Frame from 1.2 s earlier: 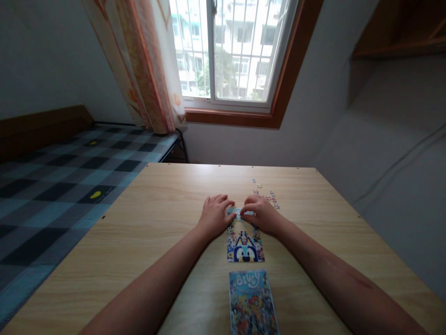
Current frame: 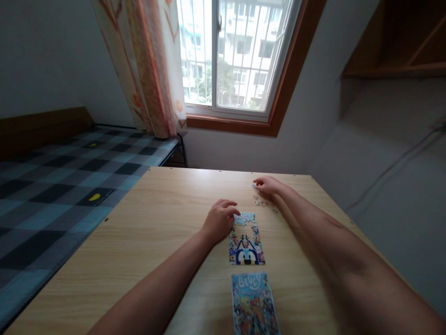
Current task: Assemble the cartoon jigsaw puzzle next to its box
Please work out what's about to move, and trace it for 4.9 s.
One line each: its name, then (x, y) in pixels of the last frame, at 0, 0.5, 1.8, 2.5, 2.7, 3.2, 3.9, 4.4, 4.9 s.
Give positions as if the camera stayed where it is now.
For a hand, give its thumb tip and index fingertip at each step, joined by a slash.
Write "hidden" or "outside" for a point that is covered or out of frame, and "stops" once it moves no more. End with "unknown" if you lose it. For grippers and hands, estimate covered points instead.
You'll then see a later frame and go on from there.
light blue jigsaw piece: (254, 185) (254, 184) (250, 217) (249, 219) (248, 221) (252, 219) (250, 222) stops
left hand: (231, 216)/(240, 217) (227, 211)/(235, 212) (248, 224)/(249, 219) (246, 224)/(245, 220) (245, 222)/(244, 219) (240, 217)/(243, 215) (237, 222)/(245, 225) (237, 222)/(245, 225) (236, 222)/(246, 221)
right hand: (256, 187)/(253, 183) (255, 188)/(253, 185) (250, 221)/(246, 205) (252, 222)/(252, 220) (251, 225)/(250, 225) (254, 220)/(250, 221) (253, 224)/(249, 226) (253, 224)/(250, 227) (262, 209)/(257, 209)

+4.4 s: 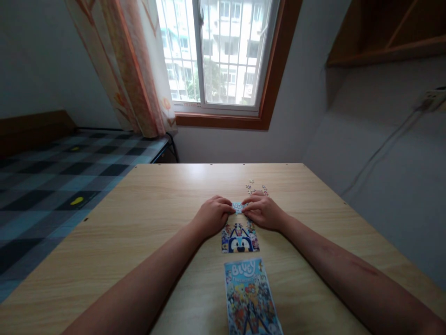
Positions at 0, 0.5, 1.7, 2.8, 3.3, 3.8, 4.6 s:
left hand: (228, 212)/(237, 215) (227, 212)/(238, 211) (212, 196)/(215, 192) (222, 200)/(221, 195) (223, 201)/(222, 195) (220, 201)/(220, 196) (219, 202)/(219, 196)
right hand: (245, 213)/(242, 216) (254, 196)/(248, 197) (250, 205)/(246, 208) (273, 187)/(269, 184) (271, 185)/(269, 183) unknown

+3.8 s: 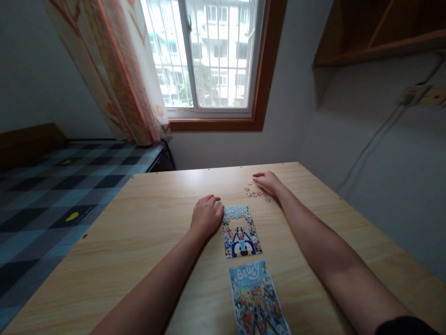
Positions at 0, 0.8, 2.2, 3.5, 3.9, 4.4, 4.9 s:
yellowish multicolored jigsaw piece: (250, 183) (249, 183) (246, 183) (228, 225) (235, 212) (227, 220) (233, 214)

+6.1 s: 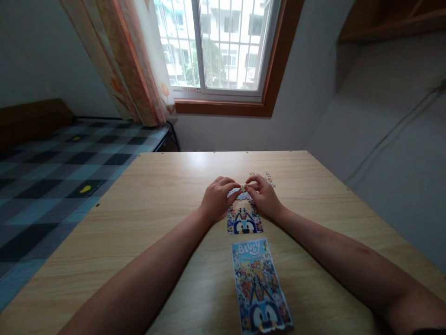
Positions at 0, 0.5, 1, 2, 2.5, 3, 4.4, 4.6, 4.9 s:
yellowish multicolored jigsaw piece: (242, 189) (240, 189) (239, 195) (234, 200) (235, 198) hidden hidden hidden hidden
left hand: (241, 191)/(240, 189) (239, 192)/(240, 191) (230, 188)/(234, 184) (231, 192)/(232, 185) (232, 191)/(231, 185) (239, 198)/(231, 182) (235, 196)/(228, 182) stops
right hand: (244, 187)/(247, 186) (243, 194)/(241, 195) (240, 198)/(239, 200) (236, 202)/(234, 206) (241, 198)/(235, 200) (285, 170)/(280, 167) unknown

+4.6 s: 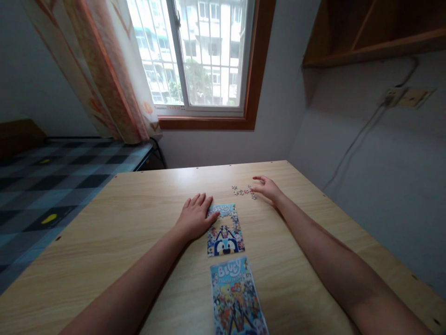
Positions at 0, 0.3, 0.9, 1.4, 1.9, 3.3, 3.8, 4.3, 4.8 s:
multicolored jigsaw piece: (253, 193) (254, 192) (259, 191) (260, 191) (262, 190) (231, 205) (225, 209) (223, 209) (221, 211)
left hand: (217, 212)/(211, 198) (218, 212)/(211, 198) (216, 211)/(211, 199) (216, 212)/(211, 199) (216, 212)/(211, 199) (216, 206)/(218, 203) (224, 213)/(225, 207) (224, 213)/(225, 212) (222, 212)/(223, 211)

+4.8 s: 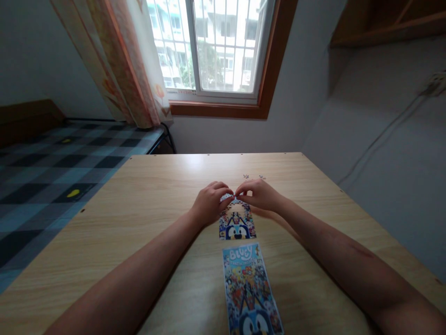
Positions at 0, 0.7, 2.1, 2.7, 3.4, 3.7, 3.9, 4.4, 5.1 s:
multicolored jigsaw piece: (235, 195) (234, 205) (236, 204) hidden hidden hidden hidden hidden hidden
left hand: (233, 197)/(234, 197) (228, 198)/(228, 187) (225, 204)/(236, 207) (226, 205)/(237, 208) (222, 200)/(233, 201) (216, 195)/(225, 199) (214, 193)/(222, 197) stops
right hand: (238, 198)/(235, 199) (236, 208)/(235, 210) (281, 169)/(278, 165) (281, 171)/(277, 168) (275, 172)/(269, 171) (274, 175)/(266, 168) (269, 177)/(262, 171) (253, 185)/(249, 175) (252, 190)/(253, 186)

